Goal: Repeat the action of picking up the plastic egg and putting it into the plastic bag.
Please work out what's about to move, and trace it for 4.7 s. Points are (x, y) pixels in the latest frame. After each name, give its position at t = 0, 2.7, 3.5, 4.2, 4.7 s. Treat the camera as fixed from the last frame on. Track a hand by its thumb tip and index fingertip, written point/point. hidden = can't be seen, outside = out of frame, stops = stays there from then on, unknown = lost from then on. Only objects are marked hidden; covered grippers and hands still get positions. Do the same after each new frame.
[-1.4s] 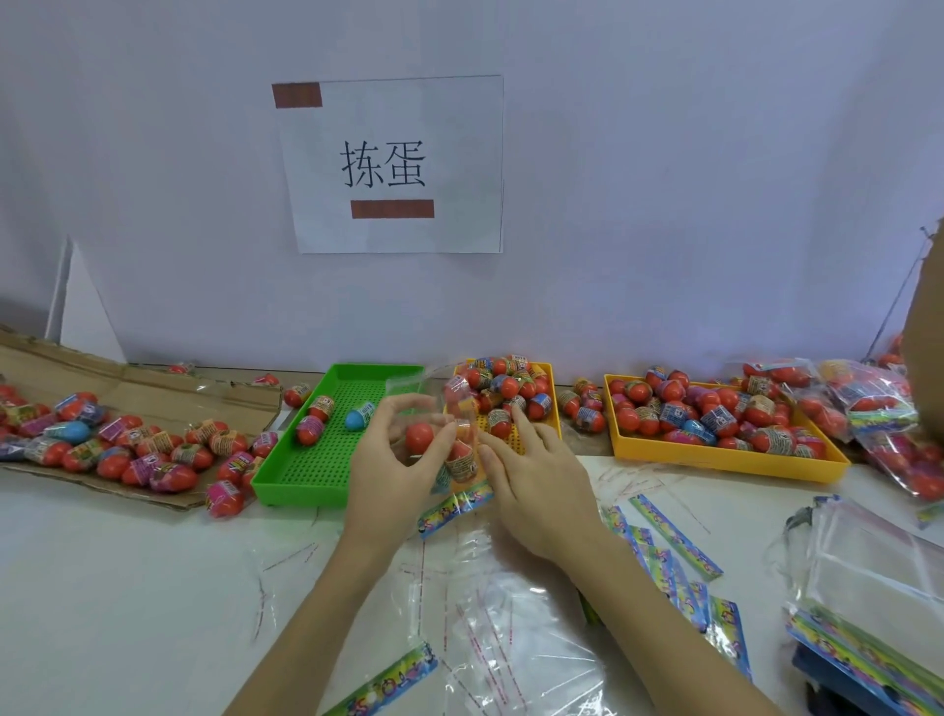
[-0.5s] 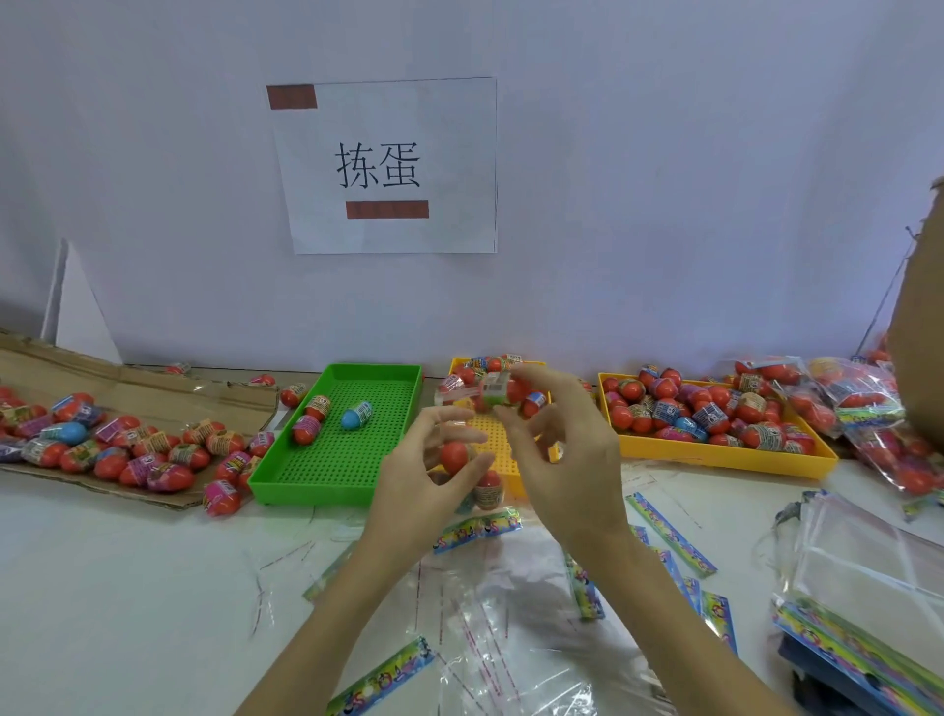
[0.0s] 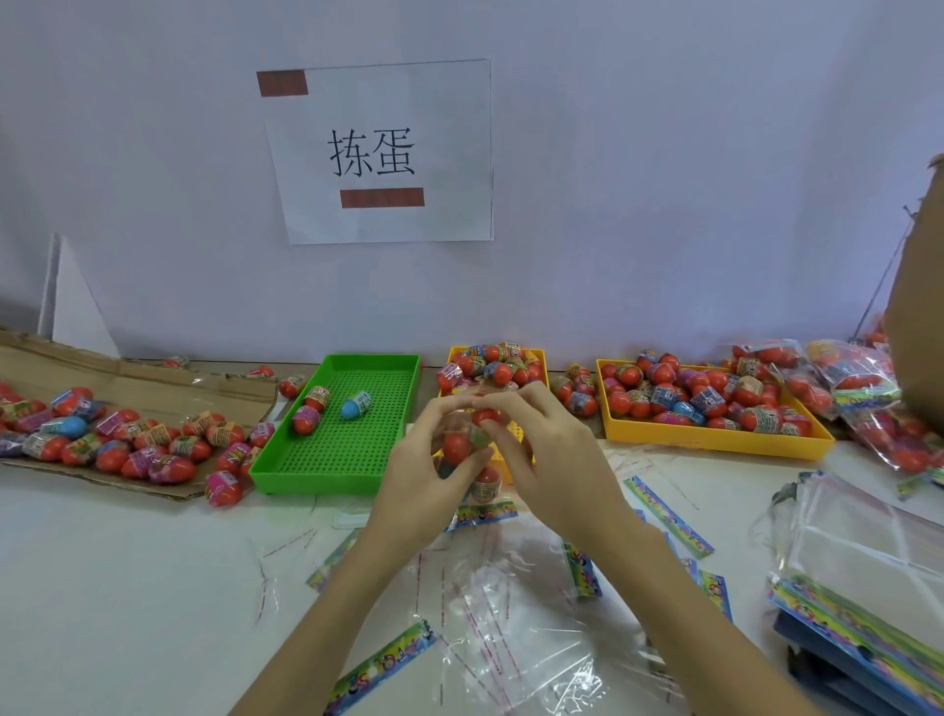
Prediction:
clear plastic bag with colorful header: (472, 465) (495, 493) (463, 468) (473, 477) (492, 476)
red plastic egg with green label: (482, 425) (502, 467) (483, 451) (488, 454) (504, 452)
left hand: (491, 450)/(481, 402) (476, 433)/(485, 421) (426, 416)/(442, 404) (434, 417)/(435, 412) (442, 420)/(447, 417)
right hand: (490, 417)/(480, 398) (499, 411)/(499, 410) (564, 417)/(554, 412) (508, 425)/(498, 429) (525, 417)/(517, 410)

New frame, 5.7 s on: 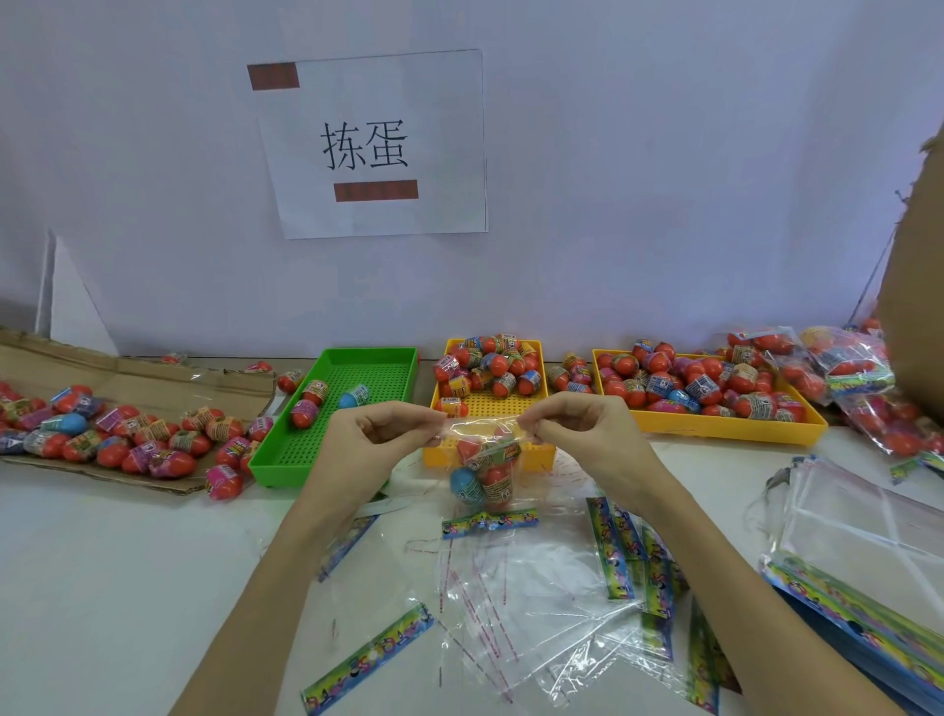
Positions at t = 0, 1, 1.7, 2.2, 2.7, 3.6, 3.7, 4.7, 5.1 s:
clear plastic bag with colorful header: (484, 472) (459, 466) (456, 469) (461, 470) (461, 470) (450, 487) (450, 487) (467, 474) (471, 469)
red plastic egg with green label: (499, 452) (475, 445) (477, 447) (481, 448) (485, 448) (465, 459) (464, 458) (481, 453) (486, 447)
thin adhesive backing strip: (481, 425) (488, 417) (571, 406) hidden hidden hidden hidden hidden hidden
left hand: (436, 429)/(441, 413) (412, 421)/(425, 410) (412, 419)/(426, 413) (416, 421)/(430, 411) (420, 420)/(432, 411) (425, 408)/(421, 415) (420, 408)/(417, 415) (435, 438)/(431, 413) (432, 425)/(435, 417)
right hand: (533, 422)/(520, 418) (552, 420)/(525, 398) (593, 384)/(590, 381) (585, 420)/(561, 375) (553, 399)/(532, 384) (468, 459)/(467, 418) (466, 462)/(465, 416) (501, 417)/(489, 417) (503, 422)/(499, 422)

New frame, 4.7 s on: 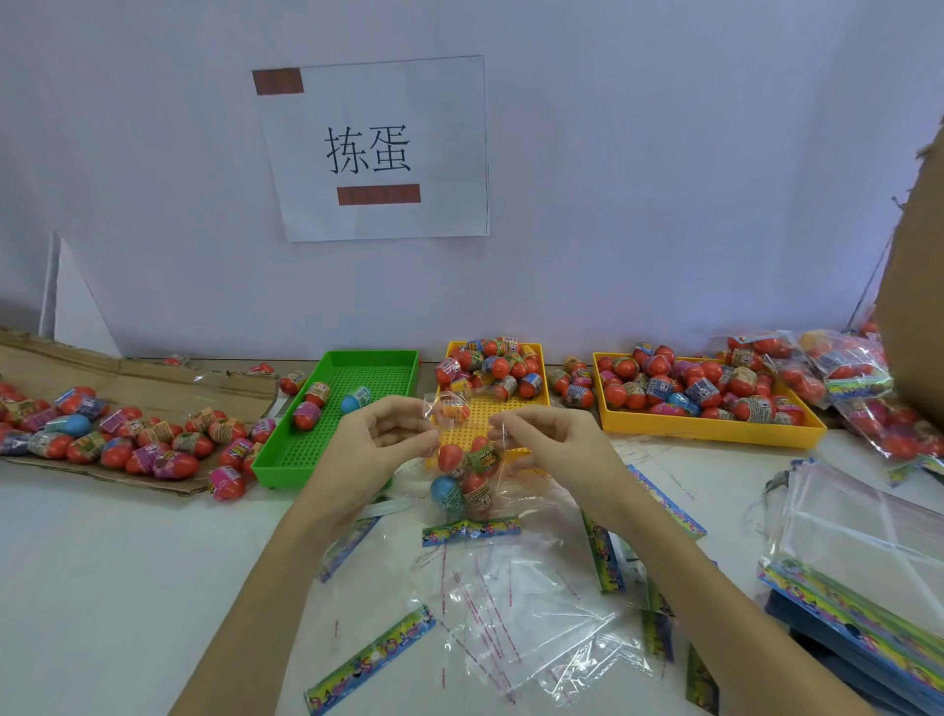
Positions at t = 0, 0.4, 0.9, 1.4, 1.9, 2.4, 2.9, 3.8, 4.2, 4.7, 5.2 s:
clear plastic bag with colorful header: (469, 475) (473, 471) (487, 465) (497, 466) (493, 461) (487, 453) (481, 440) (483, 442) (483, 455) (489, 462) (477, 457)
red plastic egg with green label: (482, 455) (488, 449) (502, 440) (507, 442) (503, 436) (499, 428) (495, 417) (495, 416) (499, 431) (502, 437) (490, 432)
left hand: (436, 440)/(433, 415) (434, 427)/(437, 419) (435, 423)/(438, 402) (438, 443)/(452, 435) (448, 439)/(451, 426) (451, 429)/(440, 388) (445, 419)/(446, 414) (441, 414)/(440, 421) (455, 419)/(451, 420) (454, 411)/(456, 427) (443, 407)/(444, 408)
right hand: (503, 420)/(491, 419) (504, 424)/(501, 424) (525, 411)/(516, 404) (533, 419)/(520, 418) (515, 414)/(511, 412) (518, 411)/(508, 402) (523, 383)/(516, 372) (515, 400)/(507, 405) (509, 394)/(499, 413) (513, 387)/(505, 421) (503, 410)/(497, 417)

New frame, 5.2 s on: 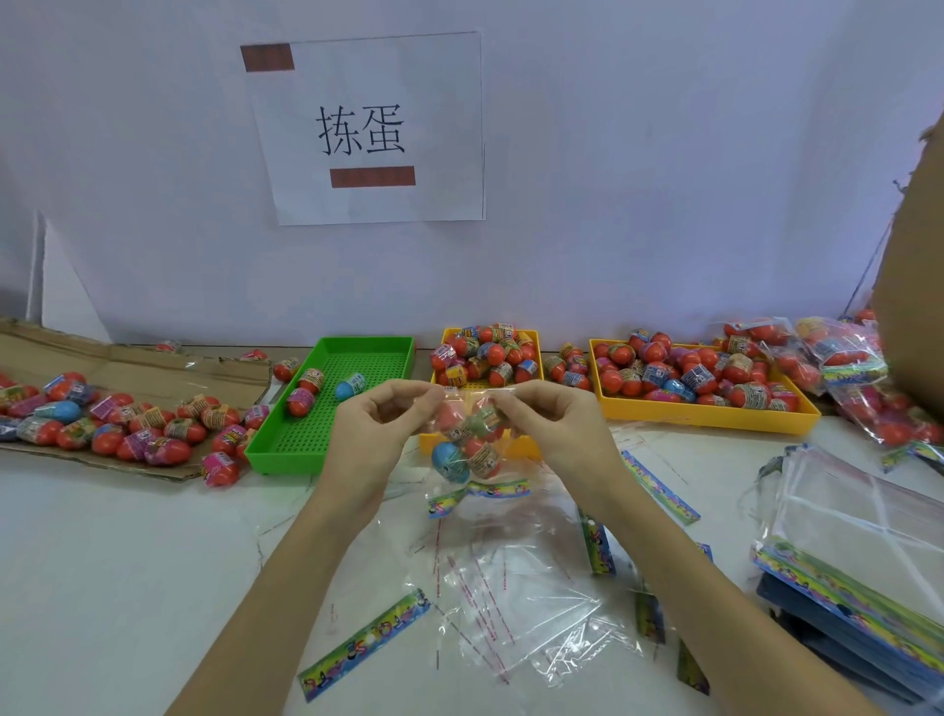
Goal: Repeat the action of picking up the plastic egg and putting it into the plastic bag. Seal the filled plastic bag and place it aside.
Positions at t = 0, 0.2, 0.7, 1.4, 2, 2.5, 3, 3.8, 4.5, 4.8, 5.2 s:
clear plastic bag with colorful header: (472, 443) (476, 435) (478, 421) (491, 382) (463, 401) (444, 389) (454, 403) (839, 366) (869, 424) stops
red plastic egg with green label: (485, 418) (489, 413) (494, 397) hidden hidden hidden hidden hidden hidden hidden hidden
clear plastic bag with colorful header: hidden hidden hidden hidden hidden hidden hidden (539, 526) (527, 501) (472, 422) (493, 371)
left hand: (438, 393)/(439, 394) (429, 387)/(431, 386) (445, 398)/(443, 389) (489, 425)/(487, 414) (421, 369)/(419, 375) (395, 360)/(400, 370) (411, 367)/(415, 369) (456, 401)/(462, 406) (526, 483)/(532, 481) (470, 410)/(473, 410) (468, 399)/(466, 392)
right hand: (499, 396)/(492, 402) (509, 385)/(496, 388) (559, 352)/(516, 367) (536, 367)/(516, 386) (517, 373)/(497, 375) (491, 420)/(480, 422) (508, 382)/(476, 424) (670, 335)/(685, 353) (542, 379)/(525, 388) (489, 412)/(489, 420) (556, 374)/(552, 395)

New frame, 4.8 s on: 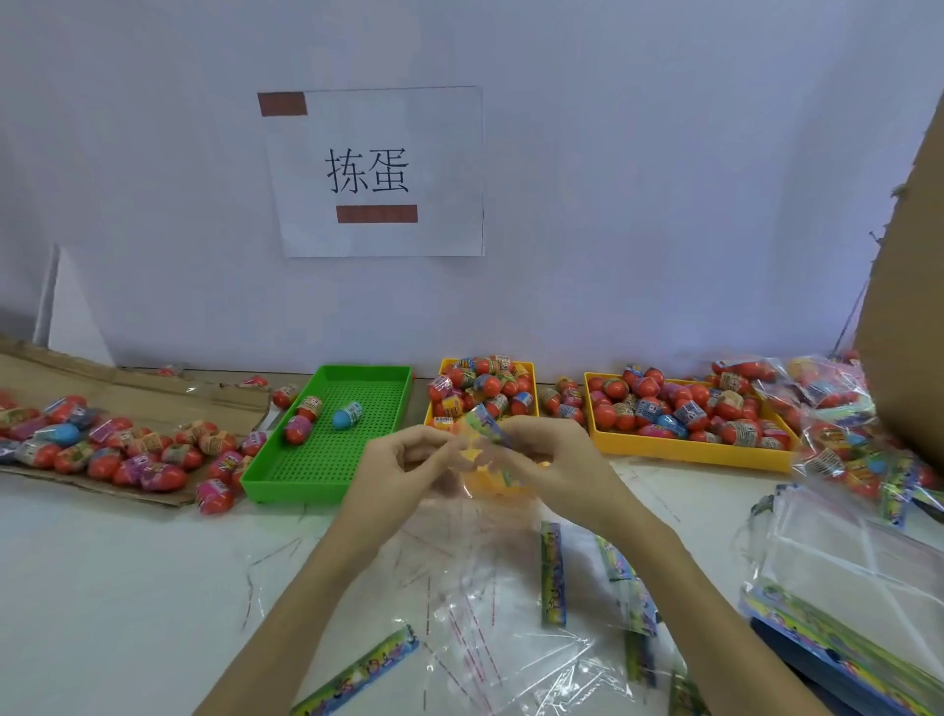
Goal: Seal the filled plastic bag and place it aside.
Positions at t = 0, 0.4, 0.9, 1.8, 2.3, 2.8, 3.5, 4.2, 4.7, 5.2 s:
clear plastic bag with colorful header: (465, 455) (486, 404) (462, 444) (461, 520) (458, 523) (455, 522) (406, 467) (391, 458) (408, 471) (423, 485)
red plastic egg with blue label: hidden hidden hidden hidden hidden hidden hidden hidden (487, 432) (498, 413)
bunch of wrapped plastic eggs: (485, 388) (485, 388) (485, 388) (485, 388) (485, 388) (485, 388) (485, 388) (476, 395) (468, 432) (475, 427)
left hand: (463, 443)/(467, 443) (461, 433)/(460, 425) (475, 440)/(470, 459) (428, 431)/(456, 430) (496, 481)/(491, 435) (479, 505)/(496, 449) (436, 446)/(433, 439) (418, 431)/(413, 427) (427, 451)/(426, 442) (439, 454)/(442, 450)
right hand: (481, 446)/(481, 453) (549, 409)/(544, 429) (501, 437)/(454, 408) (458, 459)/(474, 460) (463, 450)/(471, 451) (457, 464)/(471, 467) (504, 406)/(487, 408) (436, 395)/(452, 363) (461, 434)/(455, 399) (497, 430)/(507, 405)

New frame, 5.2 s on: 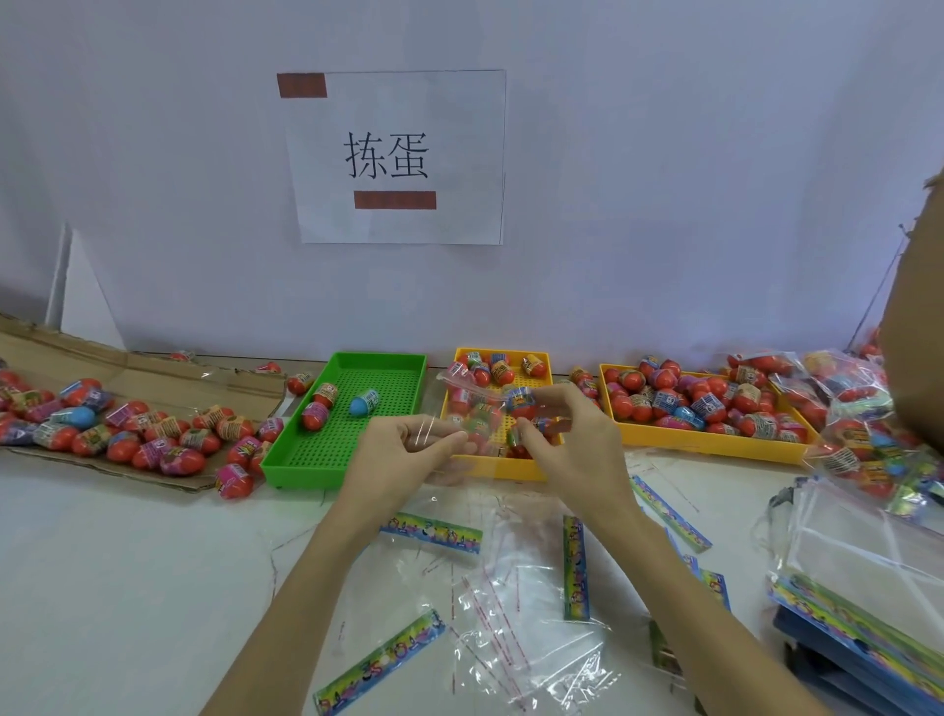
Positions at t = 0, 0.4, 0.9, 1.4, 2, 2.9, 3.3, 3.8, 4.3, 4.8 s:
clear plastic bag with colorful header: (445, 472) (455, 492) (466, 492) (467, 493) (474, 486) (445, 453) (469, 470) stops
red plastic egg with blue label: (521, 402) (520, 386) (492, 398) (476, 424) (463, 443) (444, 473) (455, 484) (462, 488) (462, 491) (460, 495)
red plastic egg with green label: hidden hidden hidden hidden hidden (543, 444) (541, 418) (496, 388) (489, 402) (481, 411)
left hand: (462, 442)/(465, 438) (489, 454)/(487, 442) (493, 458)/(493, 434) (486, 449)/(491, 433) (466, 466)/(490, 436) (478, 412)/(460, 404) (494, 442)/(475, 411) (498, 439)/(477, 416) (499, 440)/(482, 406) (506, 447)/(479, 401)
right hand: (520, 418)/(530, 393) (517, 405)/(520, 356) (492, 412)/(499, 376) (483, 433)/(478, 399) (457, 446)/(456, 453) (518, 436)/(534, 433) (549, 402)/(540, 405) (499, 403)/(506, 362) (503, 409)/(487, 382) (495, 419)/(484, 381)

